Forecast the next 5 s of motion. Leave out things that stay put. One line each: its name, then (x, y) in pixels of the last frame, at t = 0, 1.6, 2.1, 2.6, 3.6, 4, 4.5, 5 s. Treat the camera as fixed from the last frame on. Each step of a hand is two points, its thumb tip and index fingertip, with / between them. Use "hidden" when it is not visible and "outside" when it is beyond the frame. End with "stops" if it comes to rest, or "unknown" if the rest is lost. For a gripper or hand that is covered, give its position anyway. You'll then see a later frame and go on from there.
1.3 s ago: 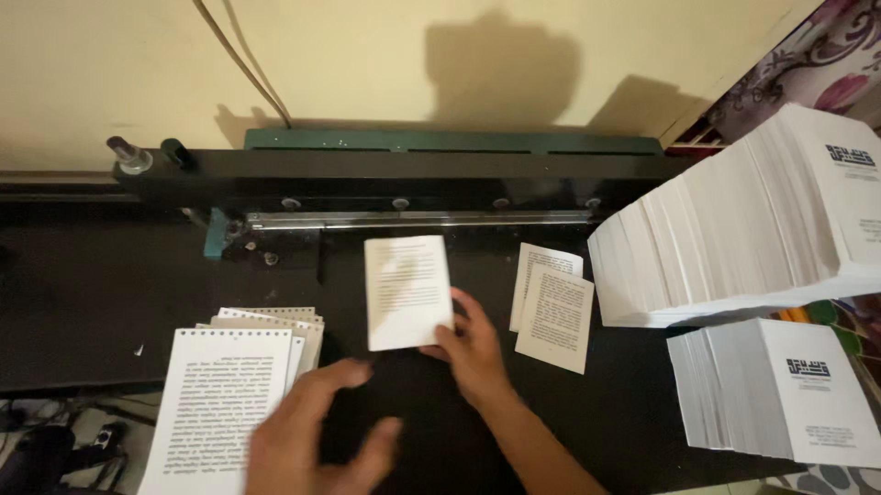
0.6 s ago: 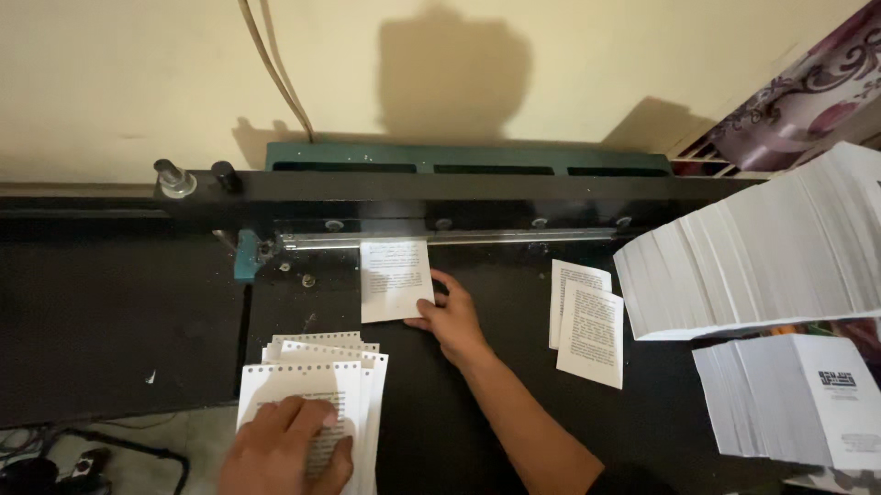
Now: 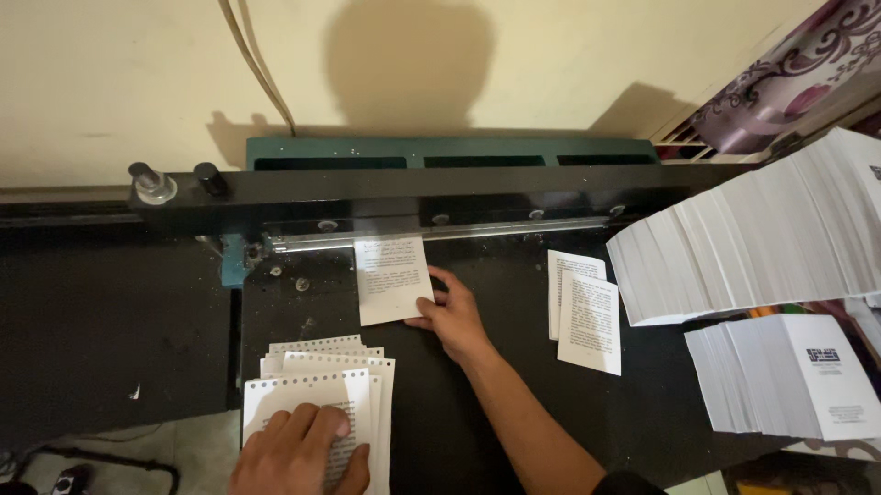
thin packet of printed pages: (394, 279) (431, 376) (385, 399) (330, 427) stops
small bundle of printed pages: (585, 313) (585, 313) (585, 313) (585, 313) (579, 313) (579, 315) (597, 331) (587, 370)
left hand: (361, 457)/(342, 449) (419, 453)/(401, 395) unknown
right hand: (419, 309)/(426, 276) (566, 442)/(545, 372) (591, 371)/(587, 352) (618, 354)/(635, 336) (617, 347)/(619, 333) (623, 349)/(617, 335) (629, 368)/(639, 331) (606, 388)/(618, 359)

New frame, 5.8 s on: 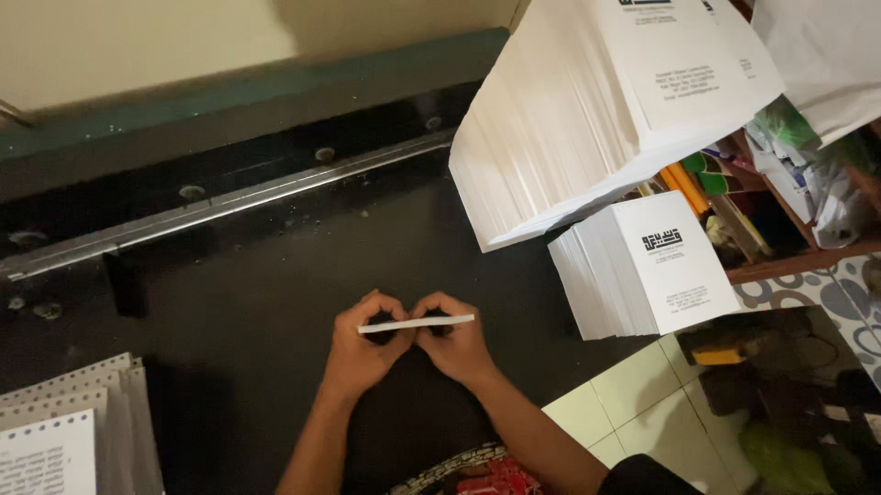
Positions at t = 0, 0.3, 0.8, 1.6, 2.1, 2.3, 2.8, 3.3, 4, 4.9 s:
small bundle of printed pages: (416, 325) (381, 297) (289, 311) (163, 284) (153, 270) (153, 268) (156, 271) (153, 267) (188, 294) (125, 455)
left hand: (416, 336)/(403, 329) (393, 329)/(389, 321) (290, 327)/(281, 304) outside outside/(48, 479) outside/(53, 478) outside/(60, 476) outside/(54, 473) outside/(31, 469) outside/(168, 413)
right hand: (416, 331)/(417, 325) (418, 334)/(419, 298) (362, 342)/(367, 282) (216, 313)/(224, 272) (204, 291)/(209, 252) (206, 292)/(212, 252) (208, 292)/(215, 252) (206, 291)/(216, 250) (251, 322)/(258, 276) (272, 426)/(255, 363)

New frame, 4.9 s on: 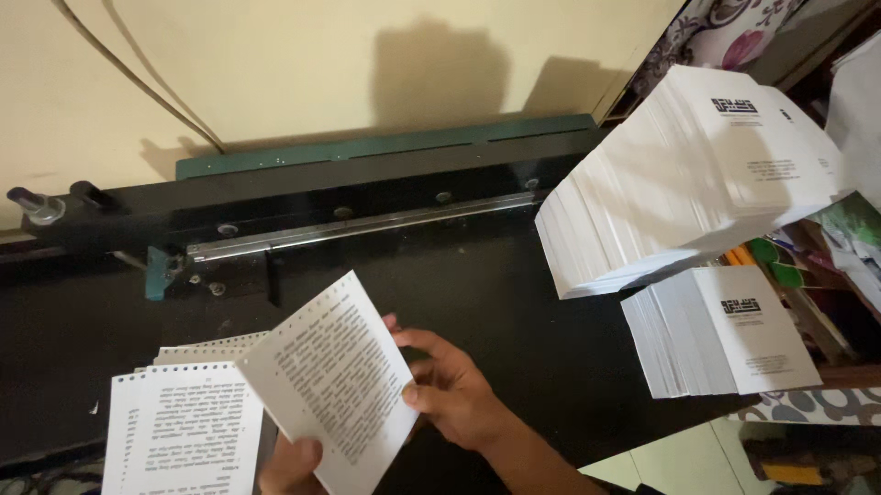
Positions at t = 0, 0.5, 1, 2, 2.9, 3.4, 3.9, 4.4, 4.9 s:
small bundle of printed pages: (335, 385) (308, 403) (210, 402) (193, 404) stops
left hand: (315, 453)/(342, 370) (302, 455)/(284, 412) (277, 422)/(175, 421) (262, 418)/(156, 413) (255, 415)/(156, 415) (257, 417)/(159, 413) (264, 419)/(165, 416) stops
right hand: (408, 401)/(395, 350) (439, 335)/(423, 332) (447, 334)/(435, 333) (456, 330)/(442, 326) stops

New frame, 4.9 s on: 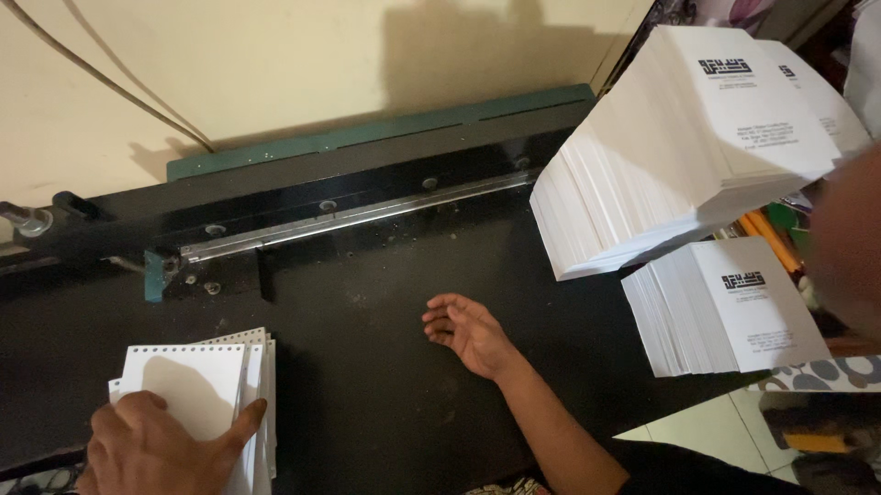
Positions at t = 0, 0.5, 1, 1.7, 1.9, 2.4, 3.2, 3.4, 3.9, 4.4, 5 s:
thick stack of hole-punched pages: (190, 415) (196, 409) (199, 424) (182, 442) (175, 443) (170, 469) (296, 362) (382, 312) (417, 294) (427, 317) (424, 325)
left hand: (261, 412)/(156, 421) (259, 416)/(159, 414) (273, 418)/(165, 416) outside outside outside (295, 440)/(251, 398) (365, 384)/(329, 324) (421, 349)/(359, 282) (418, 365)/(356, 298) (419, 368)/(357, 303)
right hand: (450, 317)/(434, 313) (451, 317)/(434, 312) (446, 317)/(431, 317) (238, 335)/(237, 307) (196, 391)/(211, 364) (207, 424)/(222, 376) (357, 346)/(337, 304) (436, 334)/(418, 269) (449, 345)/(460, 257) (455, 354)/(474, 268) (461, 371)/(478, 286)

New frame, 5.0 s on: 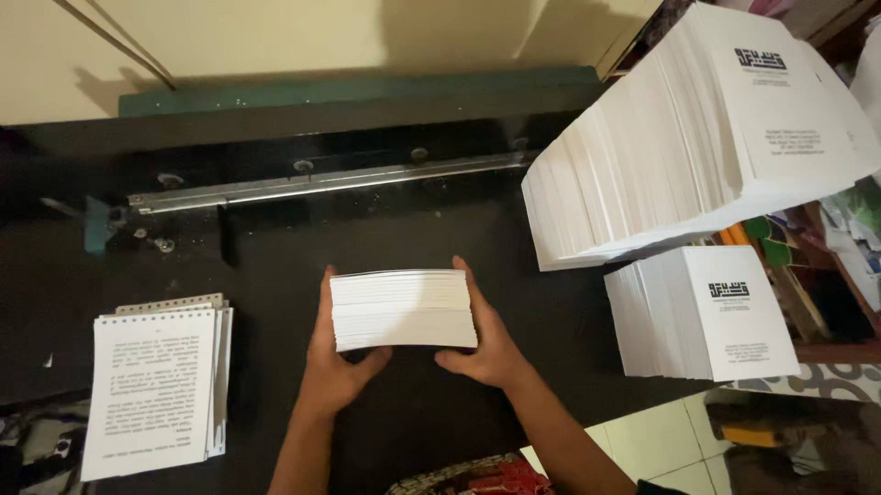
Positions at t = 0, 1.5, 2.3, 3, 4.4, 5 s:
thick stack of hole-punched pages: (402, 309) (404, 305) (389, 309) (395, 307) (413, 364) (415, 381)
left hand: (392, 353)/(330, 278) (405, 354)/(347, 267) (406, 354)/(353, 268) (396, 350)/(356, 273) (398, 415)/(341, 337) (390, 417)/(333, 346)
right hand: (436, 360)/(462, 271) (411, 359)/(433, 272) (364, 423)/(382, 268) (401, 353)/(375, 265) (445, 390)/(467, 317) (439, 401)/(464, 322)

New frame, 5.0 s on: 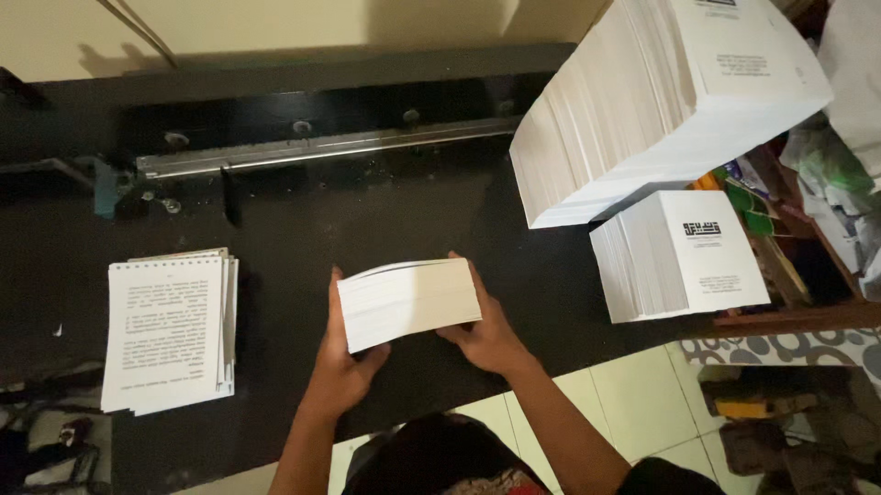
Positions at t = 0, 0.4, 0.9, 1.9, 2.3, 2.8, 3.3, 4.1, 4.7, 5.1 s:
thick stack of hole-punched pages: (409, 302) (407, 299) (409, 270) (450, 337) (434, 244) (424, 248) (544, 288) (755, 249) stops
left hand: (387, 346)/(332, 280) (377, 352)/(350, 278) (378, 325)/(361, 265) (405, 323)/(416, 243) (427, 300)/(398, 228) (426, 302)/(378, 227) (535, 310)/(500, 263) (548, 307)/(535, 266) (530, 331)/(535, 294) (531, 344)/(542, 310)
right hand: (433, 330)/(455, 259) (438, 332)/(456, 261) (444, 312)/(455, 245) (507, 347)/(456, 314) (449, 308)/(463, 237) (442, 301)/(451, 241) (588, 306)/(566, 264) (795, 246)/(758, 249) (796, 243)/(764, 245) (786, 240)/(753, 245)

